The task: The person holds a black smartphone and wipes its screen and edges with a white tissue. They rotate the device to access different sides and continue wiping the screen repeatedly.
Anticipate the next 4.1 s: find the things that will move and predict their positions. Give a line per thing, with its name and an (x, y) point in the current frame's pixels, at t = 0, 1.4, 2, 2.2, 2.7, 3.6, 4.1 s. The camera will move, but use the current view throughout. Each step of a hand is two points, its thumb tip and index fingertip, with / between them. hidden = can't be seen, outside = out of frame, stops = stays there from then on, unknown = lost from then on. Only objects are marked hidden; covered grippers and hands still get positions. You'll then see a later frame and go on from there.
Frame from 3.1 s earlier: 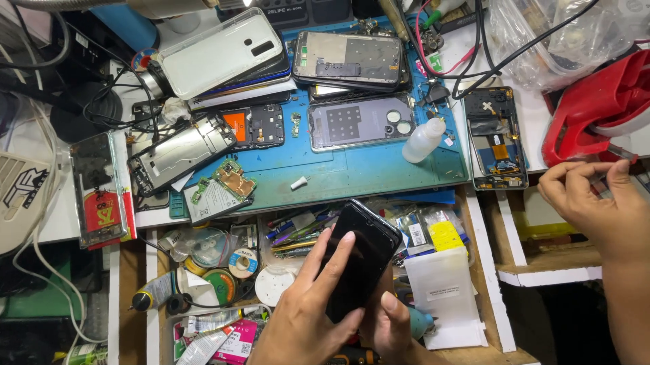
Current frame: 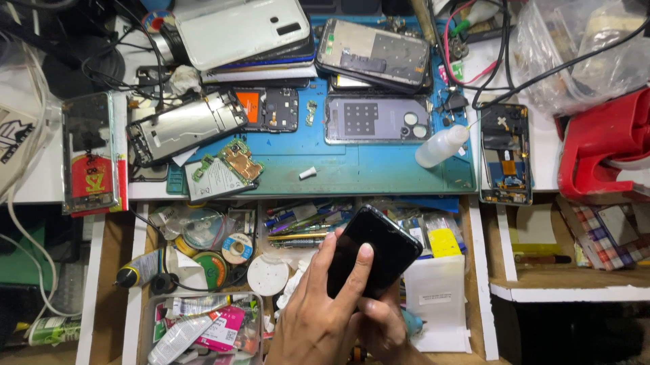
black smartphone: (373, 259) (412, 233) (405, 236) (403, 236) (419, 232) (420, 246) (422, 251)
left hand: (351, 309)/(368, 251) (387, 266)/(386, 189) (371, 312)/(395, 295) (370, 310)/(395, 297) (378, 339)/(339, 279) (380, 307)/(378, 276) (367, 298)/(377, 284)
right hand: outside/(380, 306) (418, 247)/(413, 187) (414, 245)/(404, 191) (412, 249)/(403, 189) (433, 261)/(428, 184) (422, 281)/(429, 206) (420, 290)/(426, 213)

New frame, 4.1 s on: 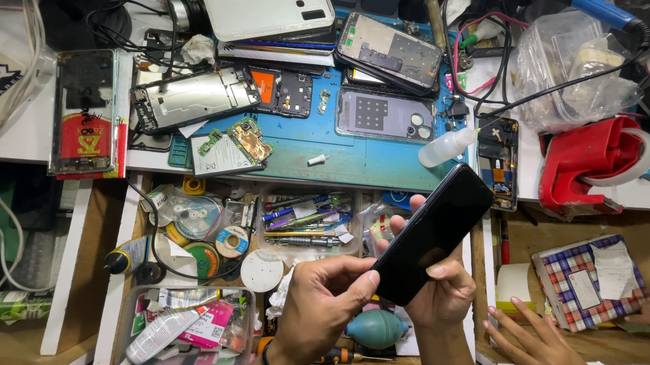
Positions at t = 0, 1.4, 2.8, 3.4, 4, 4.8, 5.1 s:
black smartphone: (432, 235) (370, 290) (357, 309) (413, 239) (411, 244) (398, 242) (394, 250)
left hand: (378, 277)/(386, 265) (352, 264)/(364, 249) (375, 286)/(383, 276) (364, 242)/(354, 175) (385, 288)/(402, 274) (389, 288)/(407, 261) (368, 270)/(378, 247)
right hand: (428, 272)/(435, 201) (386, 317)/(369, 261) (368, 331)/(356, 277) (422, 246)/(406, 201) (415, 245)/(403, 211) (402, 251)/(390, 224) (404, 260)/(373, 227)

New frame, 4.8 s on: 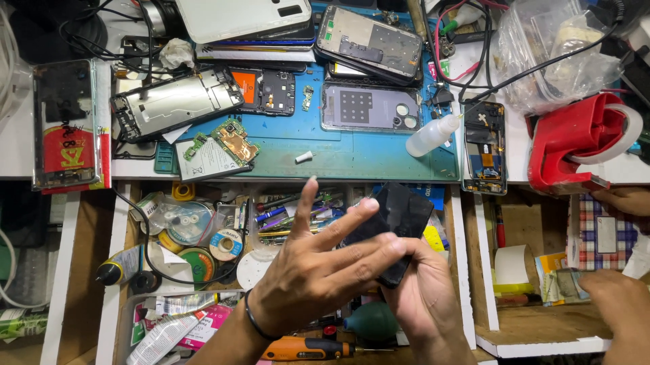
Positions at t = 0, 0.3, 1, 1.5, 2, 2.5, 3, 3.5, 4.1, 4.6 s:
black smartphone: (388, 234) (385, 242) (379, 246) (408, 234) (415, 236) (411, 241) (397, 259) (407, 254) (401, 247) (412, 248)
left hand: (378, 280)/(395, 252) (358, 263)/(366, 240) (366, 282)/(382, 282) (368, 313)/(372, 245) (366, 288)/(379, 268) (365, 275)/(373, 275) (368, 300)/(371, 281) (299, 271)/(318, 231) (341, 278)/(363, 264) (360, 276)/(368, 277)
right hand: (394, 243)/(381, 216) (396, 251)/(365, 221) (383, 257)/(368, 220) (411, 244)/(403, 200) (414, 257)/(414, 210) (406, 263)/(407, 217) (416, 253)/(398, 229) (423, 246)/(410, 218) (419, 238)/(406, 210) (428, 243)/(420, 214)

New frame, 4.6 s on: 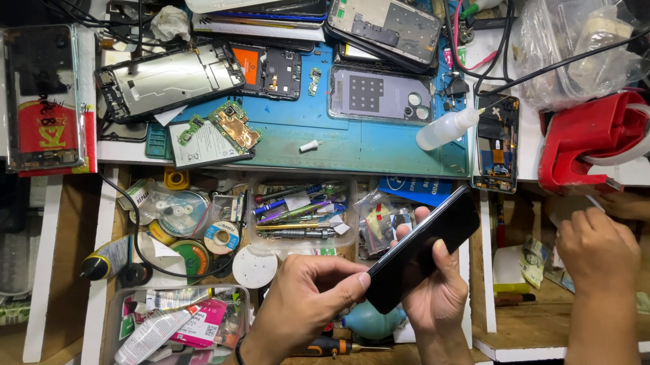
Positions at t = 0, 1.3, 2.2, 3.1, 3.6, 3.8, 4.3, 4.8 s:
black smartphone: (422, 249) (406, 260) (376, 292) (373, 300) (375, 296) stops
left hand: (368, 279)/(376, 280) (254, 217)/(278, 181) (352, 232)/(375, 218) (354, 257)/(364, 251) (279, 223)/(361, 221) (269, 219)/(346, 211) (363, 272)/(371, 235) (369, 269)/(378, 251)
right hand: (438, 244)/(429, 212) (416, 251)/(408, 217) (379, 290)/(380, 247) (388, 287)/(370, 257) (397, 281)/(381, 249) (399, 279)/(380, 244) (394, 281)/(382, 248) (391, 288)/(384, 254)

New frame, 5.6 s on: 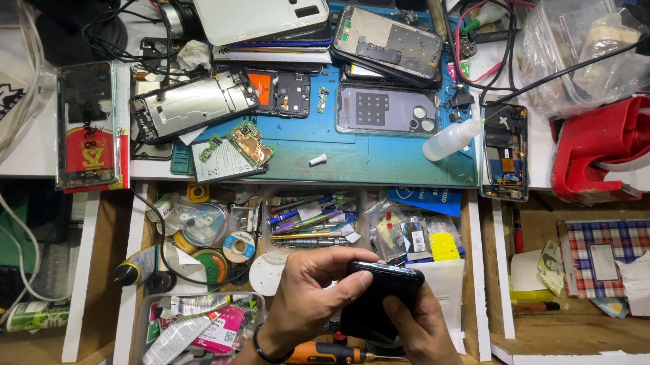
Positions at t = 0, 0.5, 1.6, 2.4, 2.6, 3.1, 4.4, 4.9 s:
black smartphone: (380, 302) (378, 305) (369, 307) (376, 198) (376, 195) (398, 192) (394, 209) (388, 215)
left hand: (369, 277)/(377, 261) (366, 279)/(374, 265) (386, 280)/(385, 233) (350, 206)/(343, 164) (351, 206)/(348, 166) (384, 253)/(375, 198) (365, 241)/(342, 233) (348, 272)/(371, 266)
right hand: (391, 299)/(386, 267) (393, 300)/(382, 272) (377, 293)/(362, 264) (398, 186)/(376, 159) (392, 185)/(370, 154) (404, 197)/(390, 165) (406, 212)/(383, 183) (403, 217)/(379, 186)

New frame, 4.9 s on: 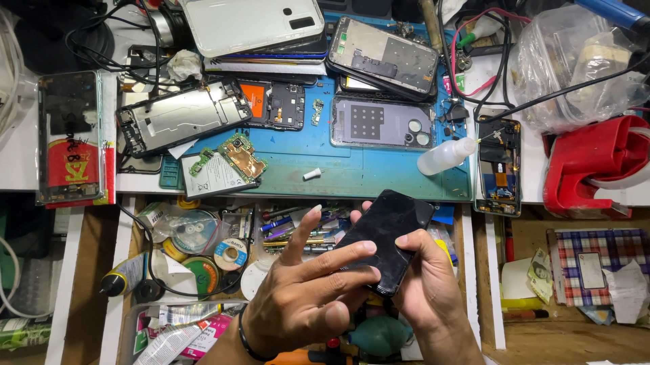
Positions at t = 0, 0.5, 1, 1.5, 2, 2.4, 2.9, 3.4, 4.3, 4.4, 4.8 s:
black smartphone: (382, 241) (378, 249) (377, 256) (380, 256) (394, 244) (360, 298) (361, 303) (358, 305) (352, 309) stops
left hand: (341, 309)/(365, 304) (371, 298)/(344, 297) (348, 289)/(334, 306) (338, 314)/(358, 306) (367, 335)/(379, 343) (350, 263)/(359, 231) (358, 273)/(367, 258) (358, 276)/(367, 262) (345, 271)/(361, 254) (347, 277)/(361, 248) (349, 273)/(367, 239)
right hand: (397, 240)/(374, 205) (394, 248)/(363, 213) (395, 251)/(361, 216) (401, 247)/(370, 209) (386, 267)/(380, 214) (351, 321)/(360, 267) (357, 325)/(363, 274) (353, 326)/(357, 273) (348, 333)/(349, 278) (348, 332)/(348, 275) (347, 336)/(344, 275)

